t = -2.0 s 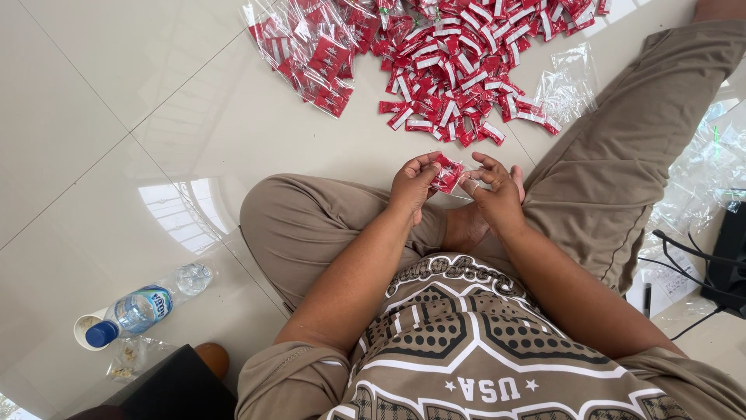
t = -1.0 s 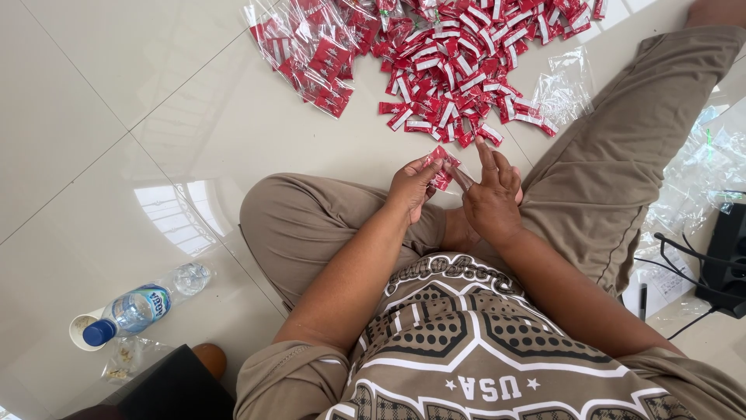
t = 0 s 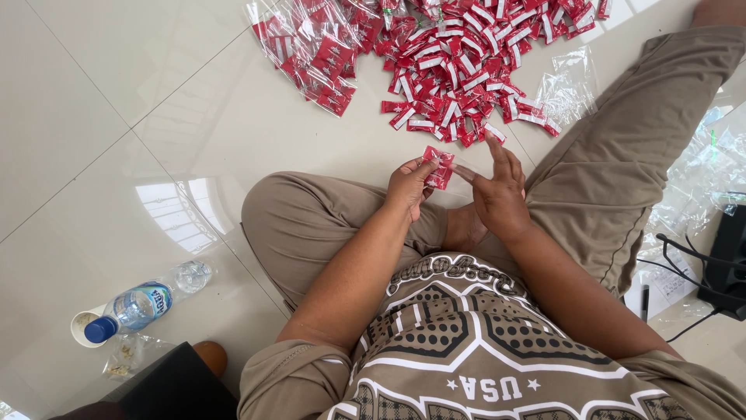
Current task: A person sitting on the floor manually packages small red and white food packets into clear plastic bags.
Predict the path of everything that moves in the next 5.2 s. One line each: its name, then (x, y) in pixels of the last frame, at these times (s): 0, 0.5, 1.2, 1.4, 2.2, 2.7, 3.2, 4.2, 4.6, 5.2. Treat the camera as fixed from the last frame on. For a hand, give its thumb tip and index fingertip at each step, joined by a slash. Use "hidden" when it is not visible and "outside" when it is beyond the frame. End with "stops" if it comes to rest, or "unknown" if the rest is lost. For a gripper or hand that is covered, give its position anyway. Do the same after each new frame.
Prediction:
clear plastic bag of red packets: (442, 169) (441, 167) (442, 167) (441, 166) (440, 169) (440, 174) (438, 167) (313, 54) outside outside
clear plastic bag: (568, 86) (568, 86) (568, 86) (568, 86) (568, 86) (568, 86) (568, 86) (568, 86) (568, 86) (566, 107)
left hand: (437, 162)/(433, 161) (435, 160)/(431, 158) (436, 167)/(434, 158) (435, 165)/(433, 156) (431, 165)/(429, 158) (437, 166)/(435, 163) (432, 161)/(428, 158) (310, 75)/(308, 81) (365, 133)/(355, 124) (426, 180)/(423, 167)
right hand: (476, 179)/(451, 166) (485, 179)/(455, 166) (487, 185)/(456, 165) (480, 188)/(458, 183) (482, 186)/(452, 169) (482, 189)/(452, 165) (474, 190)/(470, 150) (488, 172)/(484, 163) (543, 132)/(543, 118) (580, 108)/(579, 98)

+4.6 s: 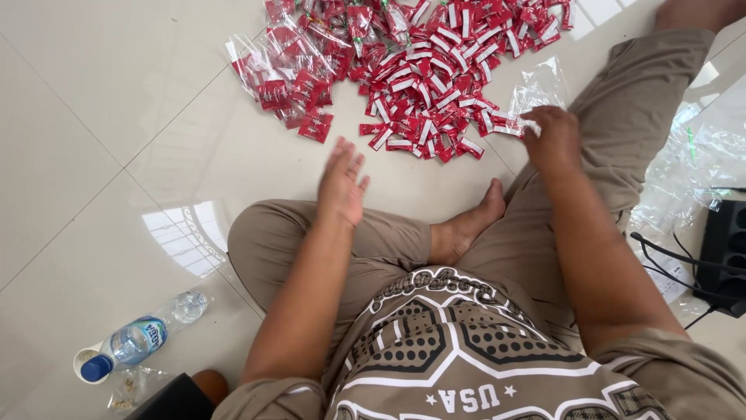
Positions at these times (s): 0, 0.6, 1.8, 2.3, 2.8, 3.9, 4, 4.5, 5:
clear plastic bag: (536, 93) (537, 105) (463, 175) (480, 118) (457, 68) (432, 21) (427, 43) (463, 47) (473, 41)
left hand: (347, 146)/(339, 138) (412, 186)/(410, 173) (457, 197)/(457, 183) (457, 126)/(467, 118) (453, 79)/(453, 78) (448, 82)/(445, 85) (436, 79)/(443, 79) (471, 99)/(464, 74) (471, 102)/(465, 81)
right hand: (524, 129)/(522, 116) (557, 103)/(555, 94) (490, 175)/(484, 171) (519, 133)/(513, 120) (460, 95)/(458, 90) (473, 81)/(458, 71) (466, 94)/(444, 80) (483, 71)/(477, 82) (474, 78)/(476, 74)

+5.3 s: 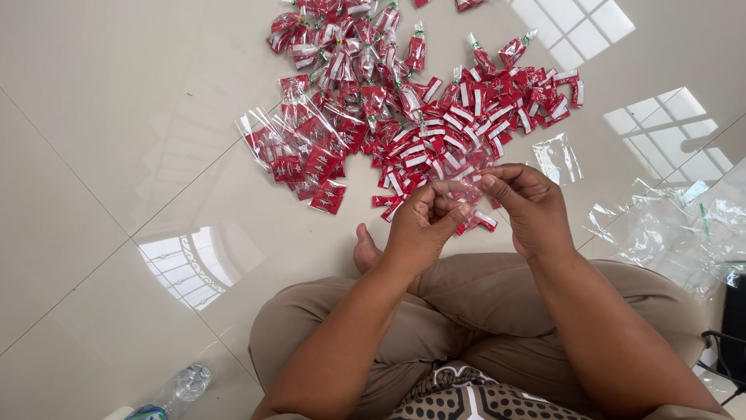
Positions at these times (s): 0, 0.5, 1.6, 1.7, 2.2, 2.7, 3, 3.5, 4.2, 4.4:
clear plastic bag: (463, 181) (464, 188) (435, 171) (453, 181) (431, 196) (382, 176) (394, 180) stops
small red and white packet: hidden hidden hidden hidden hidden hidden (452, 180) (472, 167) (444, 198) (423, 190)
left hand: (469, 209)/(462, 188) (458, 203)/(456, 196) (438, 184)/(436, 181) (453, 194)/(448, 186) (411, 173)/(412, 140) (347, 153)/(351, 133) (360, 155)/(364, 136) (353, 156)/(368, 137) (349, 159)/(363, 140) (347, 157)/(365, 141)
right hand: (487, 180)/(489, 176) (472, 187)/(476, 181) (467, 197)/(458, 179) (466, 199)/(457, 183) (432, 225)/(427, 209) (476, 178)/(469, 167) (457, 198)/(448, 178) (458, 173)/(465, 157) (441, 198)/(442, 190) (436, 205)/(437, 187)

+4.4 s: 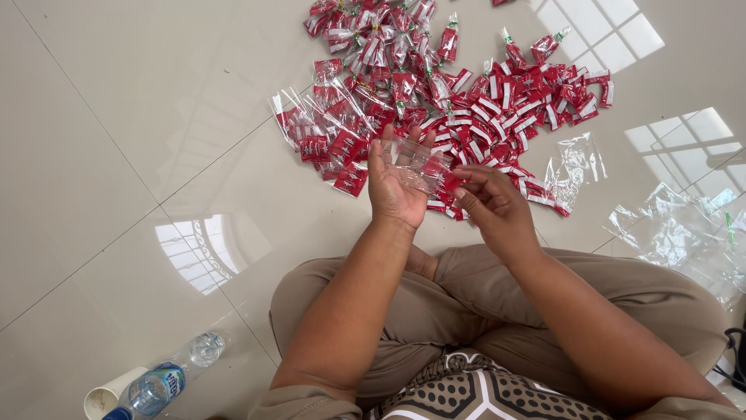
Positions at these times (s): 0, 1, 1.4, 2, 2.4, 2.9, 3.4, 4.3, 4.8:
clear plastic bag: (416, 167) (441, 175) (419, 159) (413, 160) (413, 157) (404, 156) (422, 161) (428, 160) (406, 150)
small red and white packet: (443, 176) (431, 151) (410, 143) (403, 144) (403, 143) (394, 143) (413, 144) (417, 142) (400, 134)
small red and white packet: hidden hidden hidden (486, 152) (478, 154) (443, 177) (424, 176) (420, 160) (395, 144)
left hand: (369, 142)/(387, 127) (407, 146)/(425, 125) (384, 140)/(397, 122) (374, 138)/(387, 120) (371, 137)/(385, 121) (364, 138)/(378, 119) (388, 140)/(399, 115) (392, 142)/(408, 121) (375, 131)/(384, 110)
right hand: (456, 191)/(457, 174) (467, 197)/(438, 168) (481, 186)/(451, 170) (490, 170)/(482, 152) (479, 153)/(478, 146) (462, 181)/(460, 177) (450, 183)/(444, 180) (454, 185)/(448, 182) (470, 176)/(465, 171)

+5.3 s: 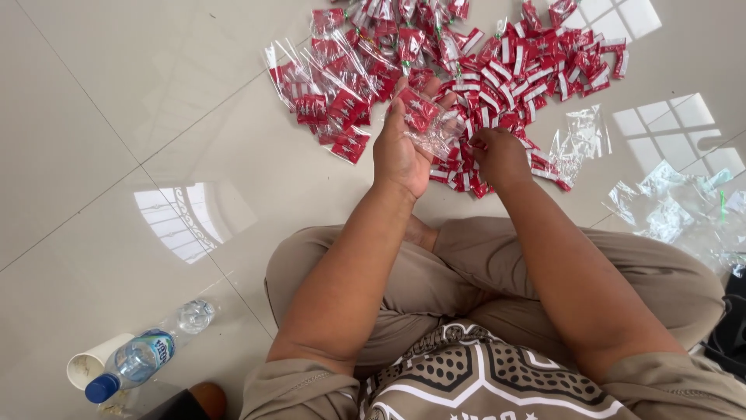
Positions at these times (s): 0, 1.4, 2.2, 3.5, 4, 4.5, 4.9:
clear plastic bag: (427, 121) (439, 129) (458, 141) (463, 123) (462, 124) (462, 130) (459, 133)
small red and white packet: (420, 104) (431, 106) (455, 119) hidden hidden hidden hidden
small red and white packet: (414, 115) (426, 120) (446, 127) hidden hidden hidden hidden
small red and white packet: (476, 144) (434, 153) (441, 138) hidden hidden hidden hidden
left hand: (395, 98)/(402, 76) (402, 104)/(419, 72) (412, 111)/(452, 97) (450, 131)/(439, 107) (442, 132)/(433, 115) (447, 129)/(437, 117) (446, 127)/(438, 120)
right hand: (474, 153)/(474, 145) (484, 164)/(455, 156) (468, 166)/(440, 153) (498, 153)/(466, 133) (500, 157)/(479, 135) (495, 137)/(474, 122) (472, 147)/(470, 134)

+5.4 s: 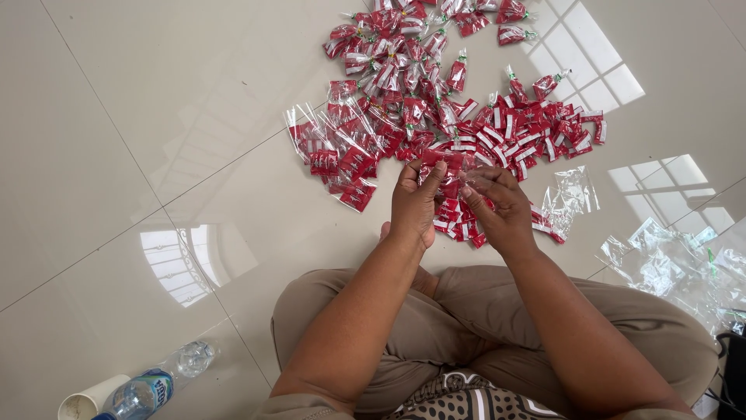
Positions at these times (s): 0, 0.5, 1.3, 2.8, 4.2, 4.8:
clear plastic bag: (453, 174) (458, 174) (462, 169) (464, 187) (337, 137) (351, 157)
left hand: (440, 168)/(430, 163) (448, 169)/(440, 161) (438, 172)/(438, 163) (462, 176)/(463, 173) (333, 147)/(318, 135) (410, 147)/(404, 126)
right hand: (462, 191)/(462, 179) (466, 192)/(467, 172) (468, 182)/(467, 180) (470, 180)/(472, 179) (573, 162)/(570, 155) (561, 195)/(583, 187)

